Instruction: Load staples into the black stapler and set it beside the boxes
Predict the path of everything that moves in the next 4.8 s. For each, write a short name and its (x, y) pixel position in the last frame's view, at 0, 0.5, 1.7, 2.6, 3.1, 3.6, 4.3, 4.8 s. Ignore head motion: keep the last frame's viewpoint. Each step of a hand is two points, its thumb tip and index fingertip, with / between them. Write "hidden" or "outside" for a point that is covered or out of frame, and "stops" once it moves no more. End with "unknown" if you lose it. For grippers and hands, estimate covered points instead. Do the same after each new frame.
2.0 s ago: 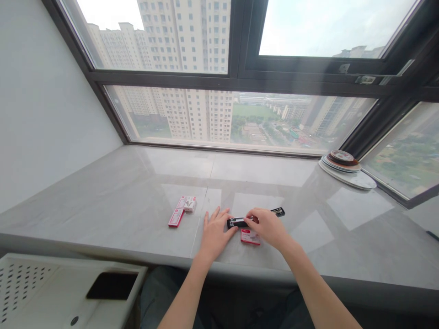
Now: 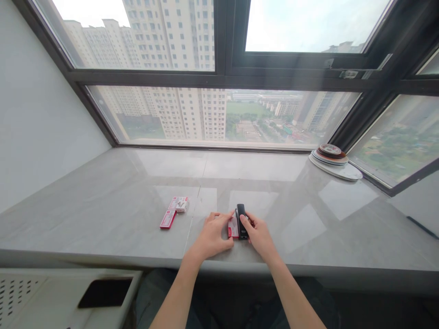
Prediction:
black stapler: (241, 221) (242, 221) (243, 226) (242, 226) (244, 227) (243, 226) (241, 225) (263, 220)
pink staple box: (233, 228) (232, 238) (232, 238) (232, 238) hidden hidden hidden hidden
pink staple box: (167, 219) hidden (235, 233) (233, 232) hidden hidden hidden hidden
pink staple box: (174, 204) (174, 204) (174, 204) (206, 232) (235, 233) (234, 232) (232, 232) (256, 228)
small white box: (182, 204) (182, 204) (182, 204) (182, 204) (182, 204) (188, 204) (232, 215) (251, 210)
left hand: (230, 239)/(237, 211) (190, 216)/(185, 215) (243, 253)/(241, 227) (207, 243)/(208, 223) (244, 252)/(241, 225) (200, 207)/(200, 203) (232, 211)/(236, 209) (252, 210)/(243, 201)

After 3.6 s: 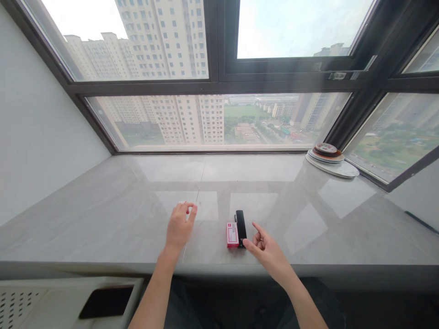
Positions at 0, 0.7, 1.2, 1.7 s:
black stapler: (241, 228) (239, 227) (260, 221) hidden
pink staple box: (232, 234) (229, 234) (254, 229) (321, 221)
small white box: (187, 208) (230, 217) (249, 211) (308, 204)
left hand: (197, 211)/(198, 207) (229, 213)/(233, 211) (249, 211)/(240, 203) (315, 203)/(295, 196)

